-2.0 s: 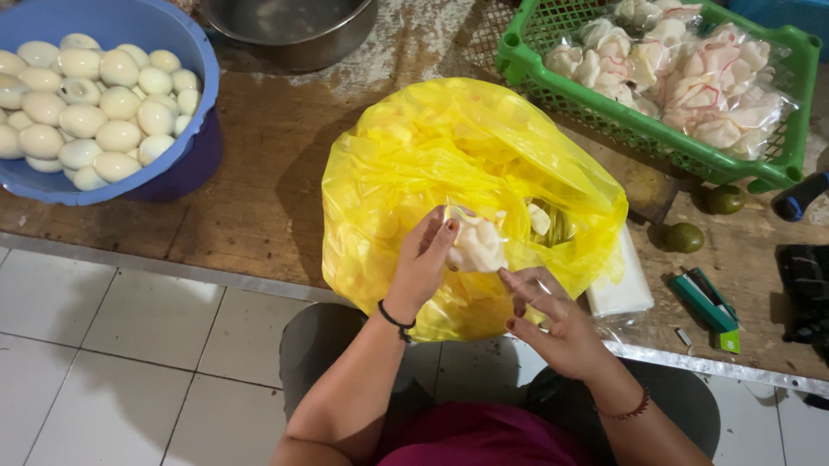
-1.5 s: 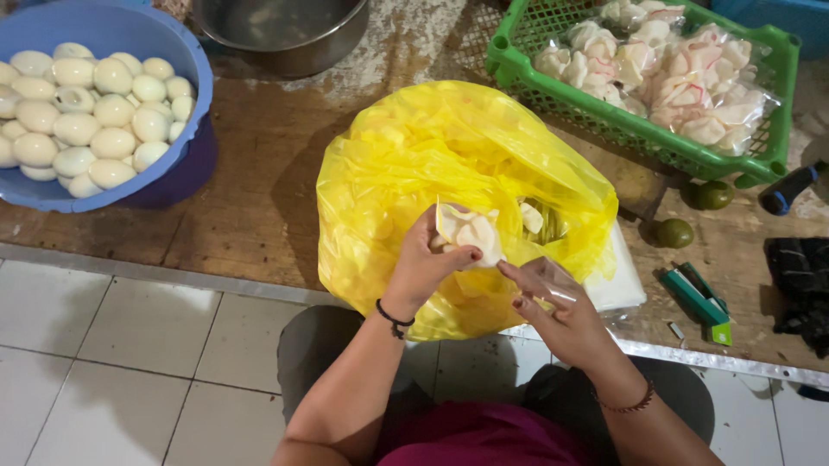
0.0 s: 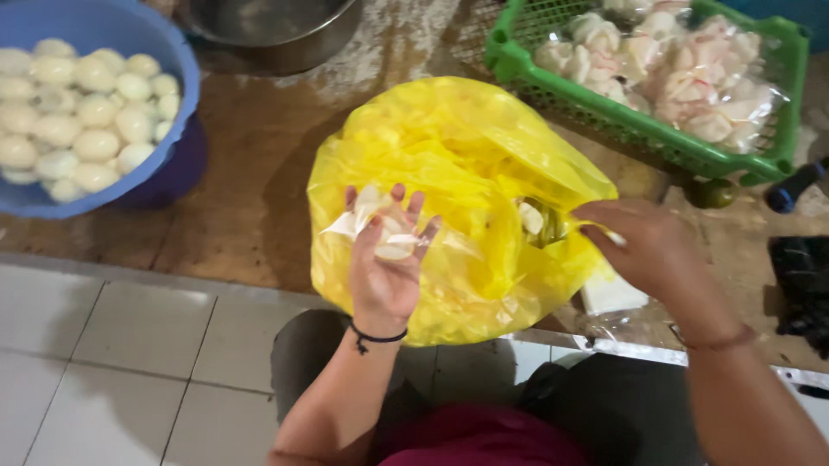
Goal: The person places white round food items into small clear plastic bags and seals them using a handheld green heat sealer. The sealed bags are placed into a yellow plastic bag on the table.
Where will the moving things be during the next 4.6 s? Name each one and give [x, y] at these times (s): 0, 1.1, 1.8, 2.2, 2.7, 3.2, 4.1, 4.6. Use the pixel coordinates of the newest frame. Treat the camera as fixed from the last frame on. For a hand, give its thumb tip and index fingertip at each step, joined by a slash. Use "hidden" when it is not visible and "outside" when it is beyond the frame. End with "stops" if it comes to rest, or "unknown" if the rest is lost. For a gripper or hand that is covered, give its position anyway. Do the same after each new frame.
small clear plastic bag of crackers: [389, 233] [387, 227] [419, 229] [447, 240] [453, 241] [454, 241] [445, 240] [463, 230]
white wavy cracker: [530, 217] [574, 274] [504, 268] [493, 274] [482, 268] [476, 260] [462, 264] [476, 246]
left hand: [376, 221]/[354, 189] [388, 225]/[345, 181] [431, 229]/[381, 180] [451, 240]/[410, 186] [457, 244]/[420, 189] [459, 244]/[423, 189] [459, 256]/[400, 187] [472, 248]/[433, 195]
right hand: [581, 228]/[575, 211] [599, 277]/[602, 260] [527, 287]/[532, 277] [511, 293]/[509, 281] [505, 289]/[499, 273] [510, 301]/[489, 273] [496, 320]/[496, 252] [509, 308]/[504, 250]

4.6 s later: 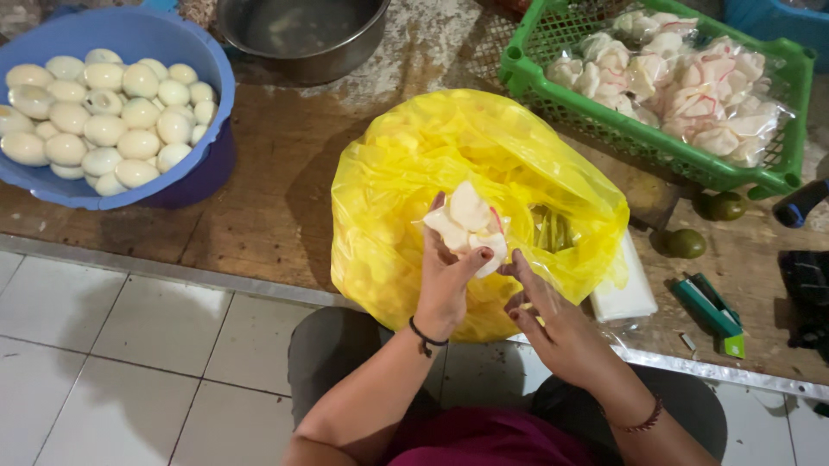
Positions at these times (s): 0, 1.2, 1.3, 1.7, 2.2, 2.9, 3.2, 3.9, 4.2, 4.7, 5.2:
small clear plastic bag of crackers: [474, 237] [447, 249] [436, 254] [382, 247] [372, 250] [387, 252] [413, 239] [404, 234] [405, 230] [417, 233] [434, 236]
small white cracker piece: hidden hidden hidden hidden hidden hidden hidden hidden [562, 232] [500, 269] [473, 248]
left hand: [483, 255]/[446, 203] [462, 254]/[451, 232] [455, 260]/[447, 236] [397, 249]/[388, 225] [381, 253]/[371, 229] [397, 256]/[388, 232] [426, 242]/[413, 217] [417, 234]/[409, 213] [425, 231]/[416, 211] [433, 226]/[416, 206] [443, 231]/[428, 208]
right hand: [518, 315]/[515, 257] [487, 339]/[494, 269] [492, 352]/[482, 288] [541, 238]/[535, 227] [516, 239]/[517, 230] [503, 233]/[511, 226] [556, 232]/[556, 220] [536, 221]/[535, 212] [563, 231]/[555, 232] [505, 276]/[522, 275] [502, 300]/[484, 261]

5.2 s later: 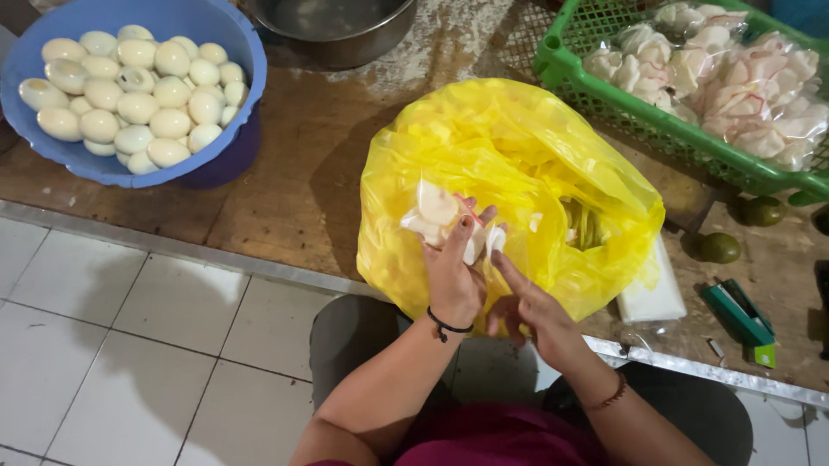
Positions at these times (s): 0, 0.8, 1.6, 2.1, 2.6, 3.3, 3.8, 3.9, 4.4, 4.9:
small clear plastic bag of crackers: [456, 228] [479, 231] [493, 221] [527, 235] [527, 261] [466, 230] [479, 255] [474, 252] [482, 238] [507, 245]
small white cracker piece: [495, 242] [510, 230] [522, 219] hidden hidden hidden hidden hidden hidden hidden
left hand: [466, 224]/[450, 200] [500, 236]/[486, 211] [485, 225]/[498, 205] [544, 287]/[545, 240] [535, 284]/[543, 252] [462, 240]/[463, 199] [465, 262]/[475, 224] [463, 254]/[470, 218] [475, 246]/[477, 212] [514, 272]/[515, 231]
right hand: [523, 296]/[504, 256] [509, 313]/[522, 241] [540, 280]/[524, 235] [601, 264]/[572, 237] [577, 273]/[558, 248] [600, 214]/[591, 203] [467, 352]/[462, 323] [477, 345]/[473, 327] [529, 256]/[518, 241] [576, 238]/[579, 221]

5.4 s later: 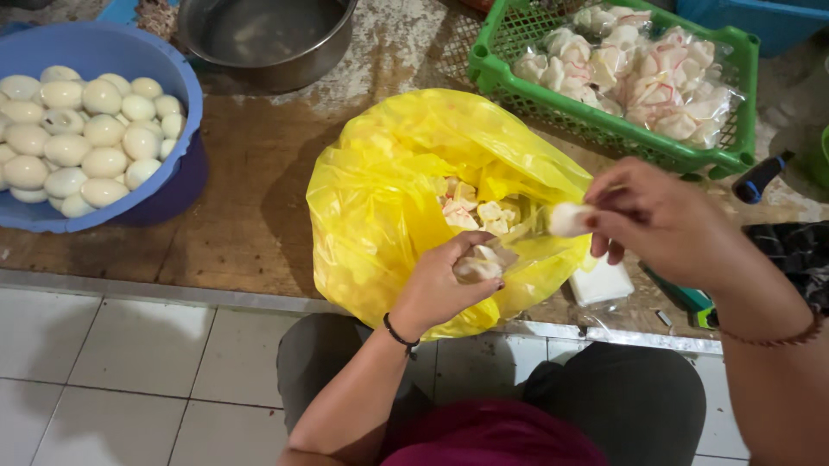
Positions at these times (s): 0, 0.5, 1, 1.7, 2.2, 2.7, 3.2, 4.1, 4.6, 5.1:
small clear plastic bag of crackers: [483, 259] [488, 260] [493, 262] [503, 255] [504, 256] [503, 252] [499, 248] [461, 236] [429, 243] [451, 245]
white round cracker: [569, 220] [514, 252] [515, 263] [519, 250] [526, 253] [525, 246] [504, 246] [445, 236] [405, 238] [437, 245]
left hand: [499, 285]/[491, 240] [503, 287]/[493, 242] [506, 289]/[499, 245] [512, 282]/[499, 236] [511, 286]/[505, 244] [513, 281]/[505, 238] [511, 270]/[502, 225] [465, 252]/[465, 216] [434, 256]/[432, 219] [460, 266]/[457, 229]
right hand: [595, 219]/[589, 208] [533, 253]/[512, 242] [536, 251]/[517, 245] [544, 247]/[531, 243] [548, 254]/[550, 237] [544, 244]/[539, 249] [528, 236]/[522, 232] [516, 213]/[500, 199] [494, 226]/[485, 216] [508, 231]/[506, 223]

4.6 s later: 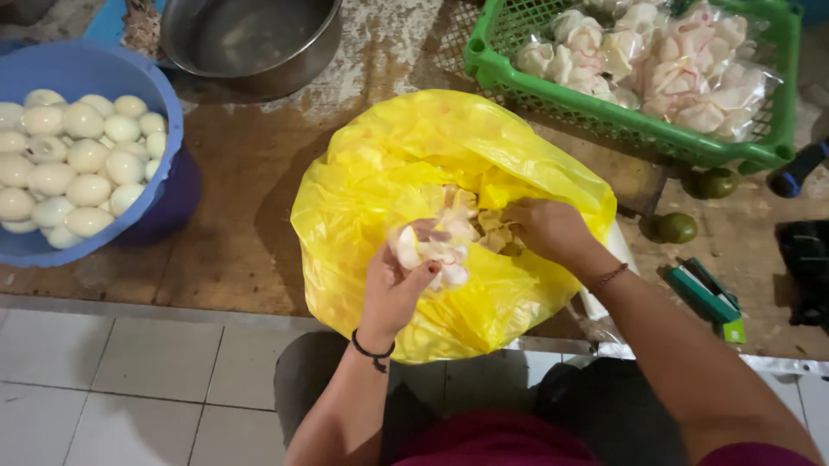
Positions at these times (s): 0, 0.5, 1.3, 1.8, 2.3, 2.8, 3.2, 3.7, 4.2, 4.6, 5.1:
small clear plastic bag of crackers: [431, 250] [454, 251] [501, 265] [500, 263] [490, 259] [473, 259] [472, 262] [478, 274] [492, 269] [501, 259] [497, 329]
white round cracker: [405, 246] [440, 252] [492, 263] [493, 260] [486, 257] [470, 255] [468, 262] hidden hidden hidden hidden
left hand: [436, 264]/[433, 225] [464, 273]/[460, 234] [511, 285]/[498, 237] [512, 286]/[499, 236] [504, 282]/[494, 235] [498, 276]/[483, 237] [497, 277]/[481, 237] [499, 281]/[486, 251] [499, 268]/[494, 251] [519, 291]/[503, 236] [507, 345]/[516, 305]
right hand: [501, 226]/[492, 216] [517, 230]/[515, 221] [533, 268]/[524, 250] [557, 265]/[530, 254] [534, 272]/[521, 263] [535, 289]/[509, 263] [515, 274]/[494, 265] [510, 289]/[494, 277] [514, 307]/[508, 265] [543, 275]/[524, 257] [570, 338]/[527, 333]

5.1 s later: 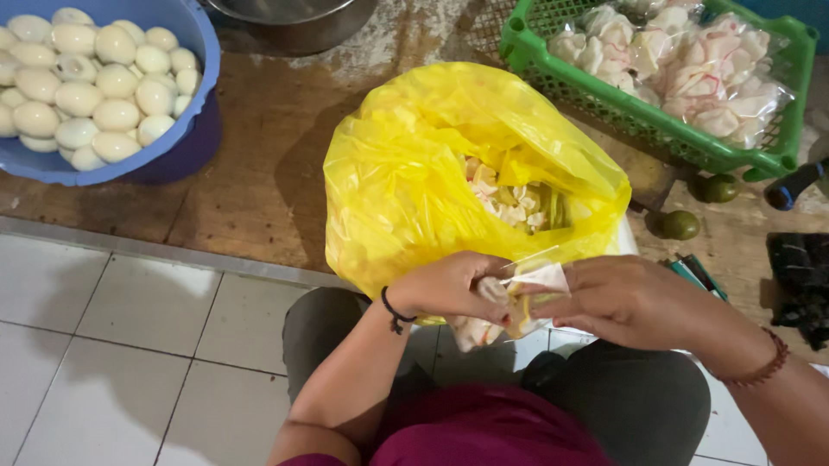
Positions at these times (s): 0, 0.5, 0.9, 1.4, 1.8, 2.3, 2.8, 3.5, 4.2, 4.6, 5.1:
small clear plastic bag of crackers: [499, 307] [490, 288] [438, 254] [434, 248] [441, 248] [441, 247] [451, 247] [488, 245] [488, 239] [474, 249] [459, 251]
white cracker with pink edge: hidden hidden hidden hidden hidden hidden hidden [521, 218] [501, 212] [478, 228] [459, 234]
left hand: [507, 323]/[517, 288] [498, 286]/[514, 259] [435, 249]/[448, 224] [435, 243]/[443, 219] [446, 244]/[453, 219] [446, 245]/[452, 215] [460, 245]/[462, 216] [493, 255]/[497, 225] [492, 252]/[501, 222] [488, 249]/[497, 222] [468, 252]/[478, 232]
right hand: [571, 320]/[530, 311] [538, 296]/[515, 287] [541, 178]/[532, 168] [473, 190]/[458, 164] [533, 200]/[537, 188] [540, 220]/[541, 206] [562, 232]/[565, 224] [552, 209]/[539, 205] [516, 233]/[513, 201] [496, 237]/[494, 223] [535, 203]/[522, 191]

